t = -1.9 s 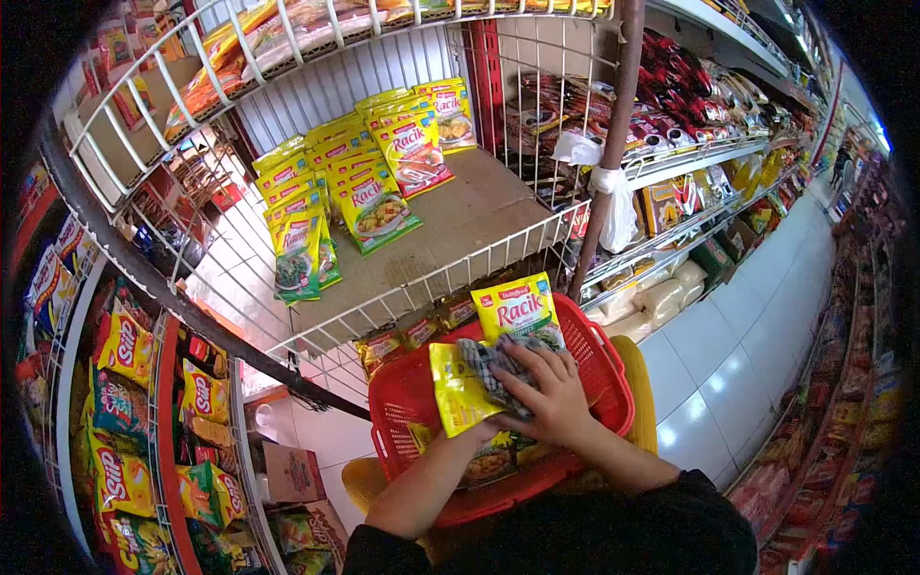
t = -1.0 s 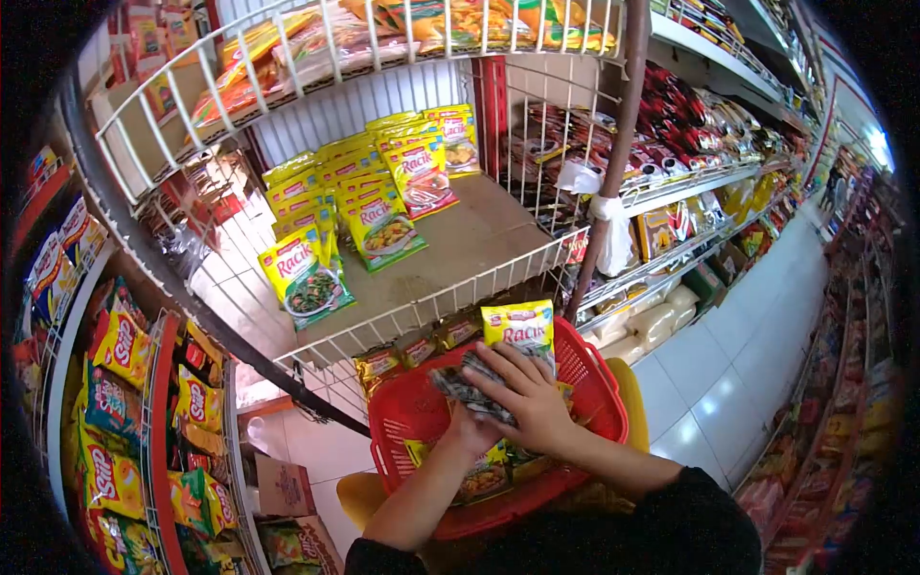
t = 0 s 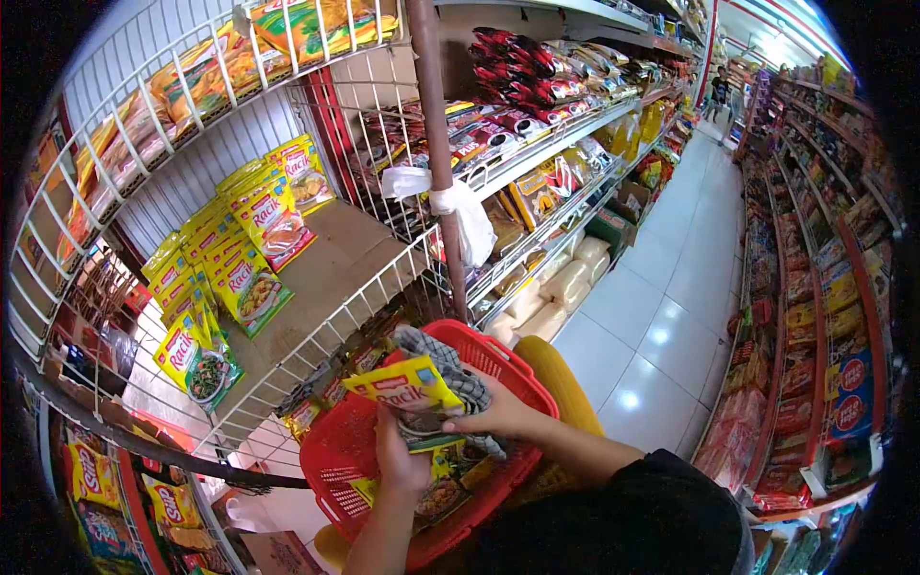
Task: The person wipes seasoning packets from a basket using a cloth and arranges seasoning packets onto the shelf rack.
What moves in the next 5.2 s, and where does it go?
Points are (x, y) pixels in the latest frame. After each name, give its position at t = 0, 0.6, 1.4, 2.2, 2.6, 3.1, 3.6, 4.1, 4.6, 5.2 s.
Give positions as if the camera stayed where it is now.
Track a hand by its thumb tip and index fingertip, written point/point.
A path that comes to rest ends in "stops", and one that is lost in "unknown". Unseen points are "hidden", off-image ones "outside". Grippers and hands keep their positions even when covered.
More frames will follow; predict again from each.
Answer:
gray checkered cloth: (448, 371) (388, 374) (479, 356) (406, 384) (479, 351) (415, 374) (418, 365) (439, 366) (483, 436) (295, 244)
yellow and dark green Racik packet: (413, 400) (309, 276) (206, 376) stops
yellow and red Racik packet: hidden hidden hidden (407, 377) (432, 370) (409, 364) (414, 360) (411, 377) (427, 382) (284, 228)
yellow and dark green Racik packet: hidden hidden hidden (432, 338) (387, 329) (402, 326) (393, 332) (385, 343) (381, 338) (427, 367)
yellow and dark green Racik packet: hidden hidden hidden hidden (354, 387) (353, 383) (358, 389) (343, 396) (336, 397) (349, 379)
left hand: (379, 404)/(403, 385) (374, 391)/(384, 393) (433, 404)/(415, 394) (406, 398)/(402, 387) (388, 397)/(381, 379) (380, 398)/(377, 374) (385, 406)/(373, 377) (374, 405)/(352, 388) (368, 404)/(351, 389) (384, 402)/(392, 383)
right hand: (445, 429)/(432, 368) (362, 341)/(354, 311) (473, 320)/(470, 318) (419, 409)/(406, 384) (458, 345)/(469, 319) (433, 404)/(417, 367) (419, 400)/(406, 370) (432, 360)/(432, 338) (453, 405)/(457, 367) (315, 277)/(307, 246)

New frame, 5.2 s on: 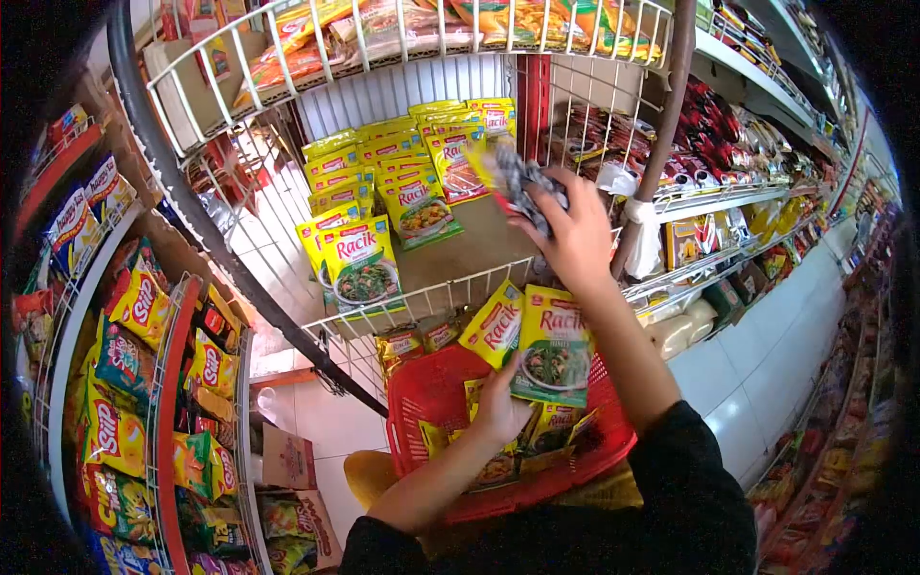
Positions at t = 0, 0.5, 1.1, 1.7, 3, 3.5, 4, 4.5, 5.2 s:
gray checkered cloth: (525, 187) (538, 373) (611, 386) (599, 412) (606, 336) (579, 416) (607, 380) (472, 239) (602, 360)
yellow and red Racik packet: (489, 170) (483, 199) stops
yellow and dark green Racik packet: (553, 346) (585, 344) (561, 358) (554, 361) (368, 274) (368, 274) (368, 274) hidden hidden
yellow and dark green Racik packet: (494, 325) (523, 343) (502, 337) (490, 322) (552, 372) (537, 354) (554, 337) (354, 252) (360, 265)
left hand: (520, 358)/(530, 345) (540, 367)/(544, 349) (533, 362)/(528, 349) (495, 343)/(490, 327) (522, 356)/(540, 347) (523, 347)/(518, 324) (534, 379)/(524, 338) (514, 398)/(503, 363) (492, 407)/(498, 384)
right hand: (527, 222)/(538, 194) (561, 385)/(550, 366) (596, 358)/(604, 337) (580, 378)/(580, 365) (601, 328)/(606, 308) (555, 375)/(555, 358) (588, 352)/(593, 341) (450, 208)/(458, 195) (602, 335)/(599, 331)

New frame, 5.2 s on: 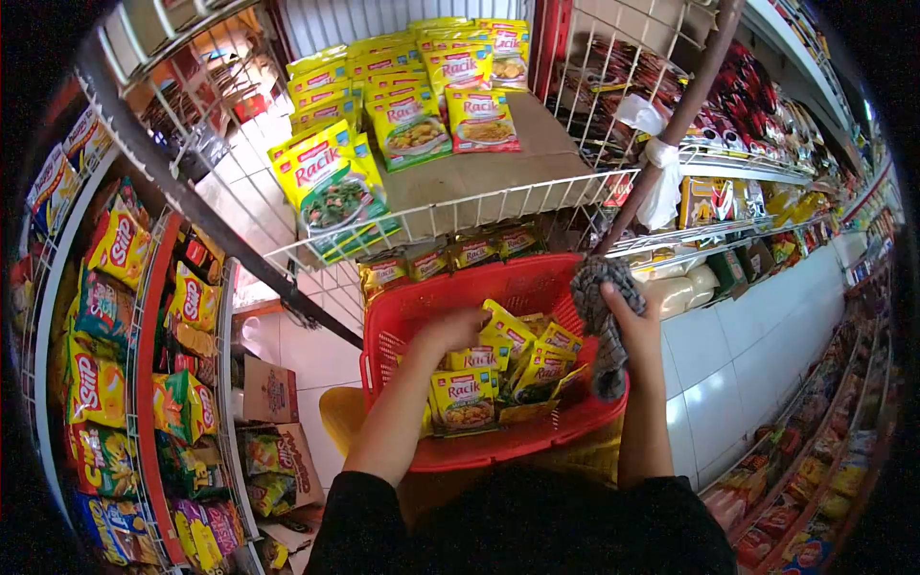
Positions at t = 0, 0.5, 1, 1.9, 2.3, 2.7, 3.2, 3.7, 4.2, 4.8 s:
gray checkered cloth: (601, 316) (562, 366) (602, 395) (511, 297) (594, 319) (592, 372) (523, 320) (521, 275) (603, 337) (585, 388)
yellow and light green Racik packet: hidden (504, 325) (526, 334) (520, 321) (526, 304) (524, 296) (526, 288) (509, 309) (526, 313) (515, 297)
yellow and light green Racik packet: hidden hidden hidden hidden (485, 271) (481, 264) (494, 268) (485, 280) (476, 292) (452, 285)
yellow and light green Racik packet: hidden (529, 268) (519, 265) (545, 272) (521, 259) (494, 245) (502, 248) (497, 252) (491, 256) (454, 244)
left hand: (475, 349)/(484, 324) (492, 286)/(482, 261) (485, 274)/(498, 281) (509, 299)/(534, 298) (499, 288)/(528, 288) (498, 290)/(510, 290) (495, 294)/(517, 292) (514, 311)/(528, 306) (492, 308)/(492, 297) (460, 300)/(464, 285)
right hand: (605, 288)/(601, 282) (535, 346)/(548, 310) (567, 356)/(564, 333) (536, 321)/(524, 291) (572, 287)/(572, 268) (562, 324)/(566, 307) (540, 353)/(544, 330) (540, 317)/(554, 286) (592, 335)/(596, 316) (556, 338)/(564, 317)

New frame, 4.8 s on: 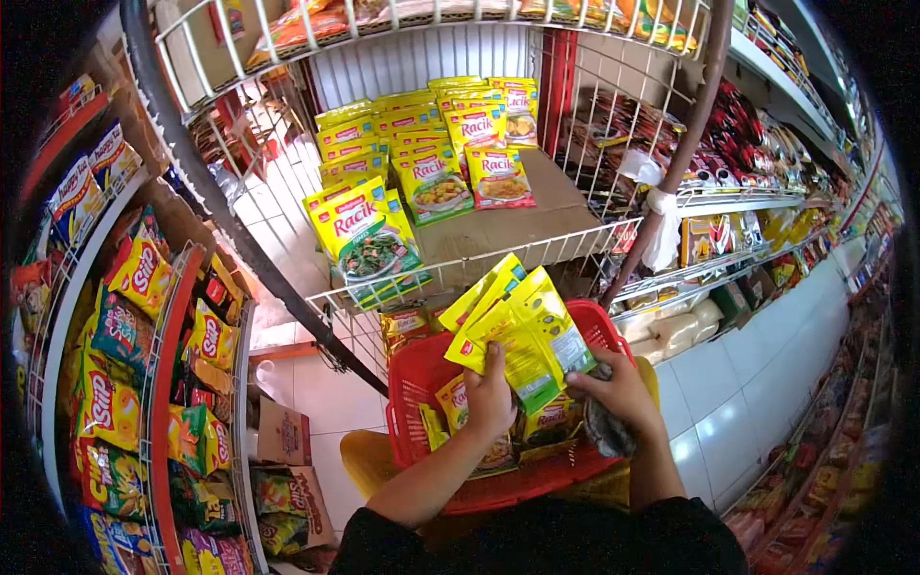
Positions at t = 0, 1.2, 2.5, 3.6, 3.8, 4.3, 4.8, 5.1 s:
gray checkered cloth: (604, 417) (607, 315) (617, 338) (613, 414) (594, 422) (616, 283) (530, 299) (611, 312)
yellow and light green Racik packet: (535, 341) (430, 204) stops
yellow and light green Racik packet: (480, 331) (558, 361) (535, 341) (514, 338) (537, 349) (575, 150) (445, 183) (445, 183)
yellow and light green Racik packet: (482, 293) (552, 303) (512, 294) (519, 288) (544, 311) (543, 330) (535, 311) (558, 352)
left hand: (488, 344)/(490, 330) (528, 346)/(545, 340) (505, 333)/(516, 323) (491, 328)/(500, 320) (519, 339)/(522, 329) (527, 329)/(538, 332) (511, 337)/(533, 333) (532, 341)/(557, 350)
right hand: (576, 374)/(581, 355) (607, 308)/(621, 284) (628, 325)/(639, 315) (612, 370)/(598, 348) (577, 390)/(561, 376) (644, 180)/(612, 186) (526, 353)/(536, 314) (602, 327)/(609, 295)

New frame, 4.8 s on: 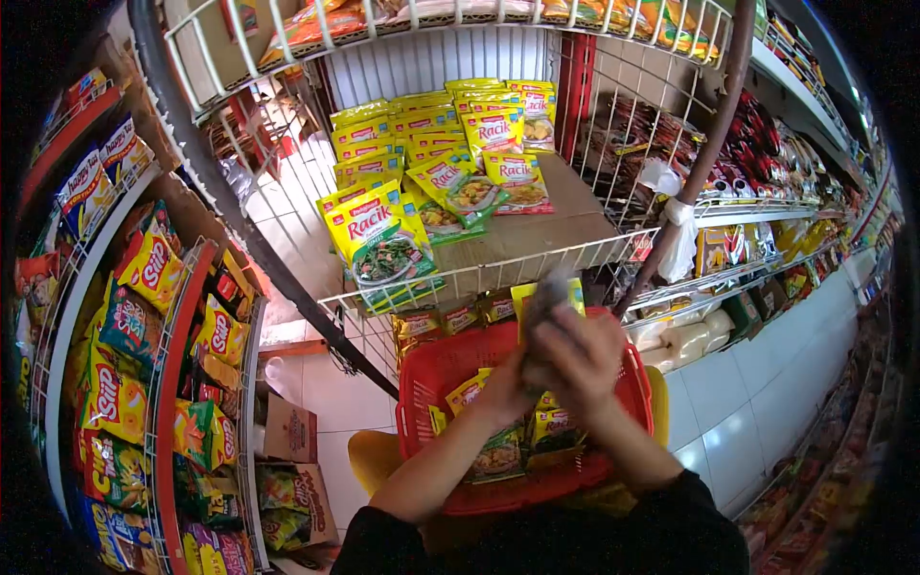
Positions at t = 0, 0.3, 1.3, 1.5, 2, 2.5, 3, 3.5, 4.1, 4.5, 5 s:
gray checkered cloth: (546, 309) (625, 323) (596, 409) (605, 405) stops
yellow and light green Racik packet: (549, 319) (572, 361) (472, 153) (485, 178) (480, 177) (459, 183) (469, 163) (467, 153) (447, 146) (446, 160) (448, 165)
left hand: (524, 345)/(546, 341) (546, 350)/(570, 359) (455, 169)/(423, 133) (460, 190)/(436, 124) (487, 237)/(502, 197) (453, 236)/(486, 215) (468, 198)/(487, 198) (471, 183)/(496, 182) (471, 183)/(477, 173) (452, 219)/(476, 178) (439, 210)/(445, 143)
right hand: (540, 363)/(551, 325) (616, 338)/(624, 305) (599, 404)/(593, 381) (605, 400)/(602, 376) stops

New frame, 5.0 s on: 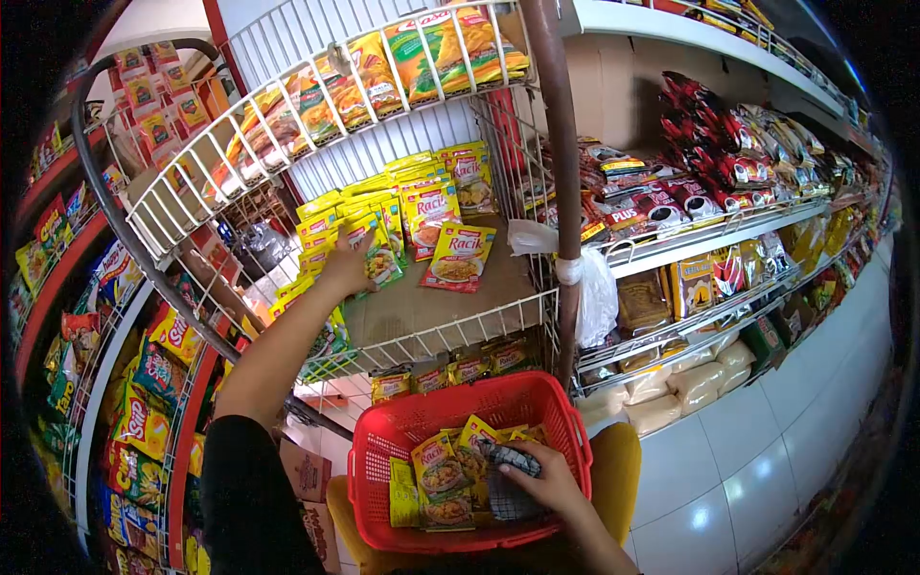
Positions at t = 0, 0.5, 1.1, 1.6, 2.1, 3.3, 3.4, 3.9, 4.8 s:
yellow and red Racik packet: (459, 257) (459, 257) (459, 257) (459, 257) (461, 258) (427, 224) stops
yellow and dark green Racik packet: (295, 302) (295, 302) (295, 302) (295, 302) (295, 302) (307, 321) (303, 326) (290, 318) (303, 312)
left hand: (371, 291)/(372, 230) (372, 289)/(372, 224) (372, 262)/(405, 224) (374, 256)/(394, 227) (428, 285)/(457, 248) (324, 313)/(318, 270) (323, 334)/(321, 283) (309, 339)/(342, 319) (316, 349)/(358, 332)

